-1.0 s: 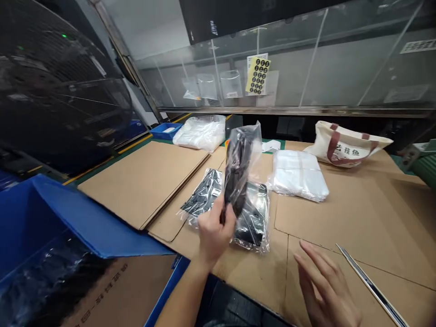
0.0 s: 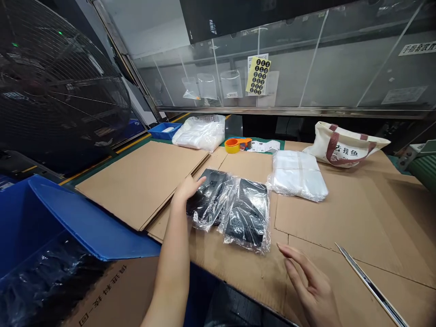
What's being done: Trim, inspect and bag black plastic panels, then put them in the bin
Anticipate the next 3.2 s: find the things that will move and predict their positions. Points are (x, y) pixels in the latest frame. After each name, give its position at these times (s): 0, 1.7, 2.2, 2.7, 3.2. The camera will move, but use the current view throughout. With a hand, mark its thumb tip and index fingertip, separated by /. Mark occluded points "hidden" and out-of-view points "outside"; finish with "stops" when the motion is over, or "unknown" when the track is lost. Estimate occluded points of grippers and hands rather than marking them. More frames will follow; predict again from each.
bagged black panel: (210, 195) (202, 196) (196, 209) (210, 201) (209, 196)
stack of bagged black panels: (208, 203) (201, 202) (199, 221) (209, 208) (209, 203)
left hand: (205, 179)/(195, 178) (196, 192)/(192, 180) (203, 241)/(199, 227) (205, 190)/(205, 199) (201, 187)/(199, 186)
right hand: (290, 266)/(281, 253) (199, 205)/(207, 191) (202, 237)/(203, 217) (209, 194)/(216, 188) (215, 192)/(226, 185)

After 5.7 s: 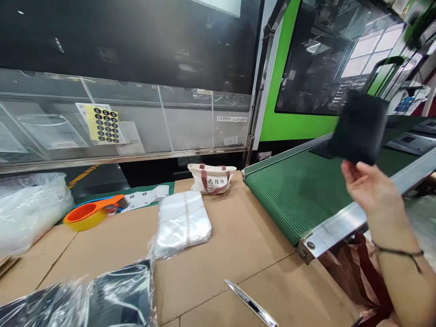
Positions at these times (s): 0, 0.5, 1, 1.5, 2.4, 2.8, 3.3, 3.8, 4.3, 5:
black vented plastic panel: (359, 127) outside outside outside outside outside outside outside outside (194, 312)
right hand: (356, 167)/(365, 160) outside (228, 326)/(218, 325) (229, 315)/(215, 318) (230, 309)/(215, 310) outside outside outside/(229, 280) outside/(229, 277) outside/(214, 321)

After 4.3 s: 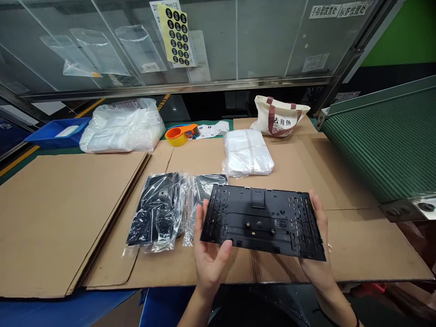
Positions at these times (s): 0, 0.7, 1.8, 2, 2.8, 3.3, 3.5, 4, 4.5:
black vented plastic panel: (262, 221) (270, 208) (305, 204) (299, 197) (272, 181) (287, 183) (273, 212) (281, 206) (281, 204)
clear plastic bag: hidden hidden (248, 151) (246, 151) (245, 152) (243, 153) (245, 160) (249, 169) (250, 171)
left hand: (228, 234)/(198, 206) (222, 208)/(210, 179) (247, 163)/(245, 159) (247, 164)/(244, 160) (246, 144)/(244, 144) (244, 150)/(241, 152) (246, 160)/(244, 165) (261, 175)/(261, 173) (270, 183)/(269, 172)
right hand: (289, 231)/(316, 196) (291, 225)/(284, 219) (325, 223)/(317, 214) (313, 215)/(304, 210) (280, 202)/(276, 204) (300, 205)/(291, 204) (306, 227)/(296, 221) (294, 229)/(291, 224) (293, 229)/(292, 223)

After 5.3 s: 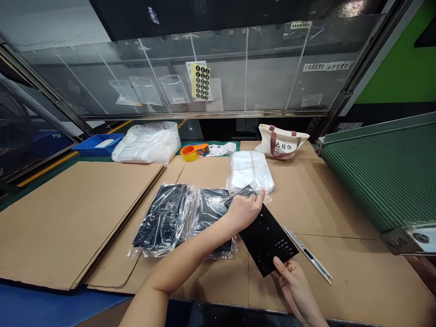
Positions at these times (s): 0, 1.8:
black vented plastic panel: (262, 232) (262, 207)
clear plastic bag: (247, 195) (262, 205)
left hand: (253, 201)/(263, 190) (265, 249)/(266, 222)
right hand: (276, 257)/(273, 253) (270, 239)/(267, 232)

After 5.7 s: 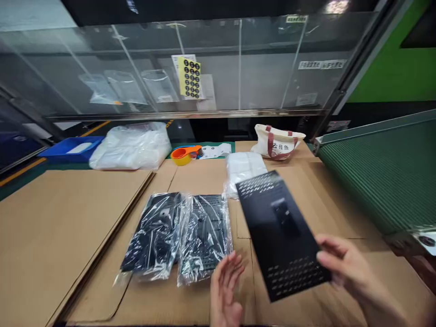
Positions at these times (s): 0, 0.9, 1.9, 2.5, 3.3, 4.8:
black vented plastic panel: (281, 233) (241, 284) (240, 292) (239, 293) (239, 294) (236, 275)
metal utility knife: hidden (298, 253) (258, 252) (257, 251) (257, 249) (293, 240)
left hand: (229, 292)/(223, 262) (238, 259)/(245, 270) (234, 265)/(242, 281) (232, 265)/(242, 282) (232, 264)/(243, 282) (211, 256)/(212, 245)
right hand: (314, 254)/(304, 248) (296, 257)/(282, 244) (274, 269)/(257, 246) (273, 262)/(258, 241) (273, 261)/(259, 241) (288, 243)/(282, 233)

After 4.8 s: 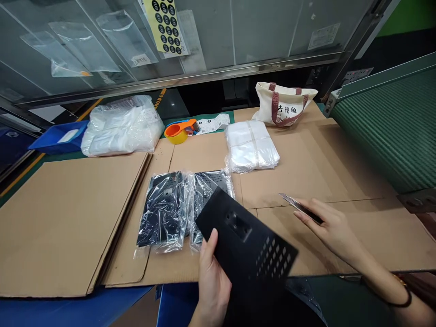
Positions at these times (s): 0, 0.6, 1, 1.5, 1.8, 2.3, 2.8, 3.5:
black vented plastic panel: (245, 243) (245, 233) (270, 230) (276, 239) (276, 235) (286, 235) (271, 231) (265, 223)
metal utility knife: (303, 209) (295, 206) hidden hidden hidden hidden hidden hidden
left hand: (219, 229)/(219, 219) (232, 249)/(231, 230) (227, 247)/(230, 232) (218, 229)/(227, 223) (214, 226)/(228, 221) (221, 224)/(231, 225) (224, 223)/(219, 212) (229, 232)/(210, 205)
right hand: (298, 212)/(291, 202) (298, 217)/(290, 210) (314, 219)/(299, 220) (318, 215)/(303, 224) (324, 213)/(306, 220) (340, 215)/(319, 212) (315, 225)/(299, 223) (302, 230)/(315, 205)

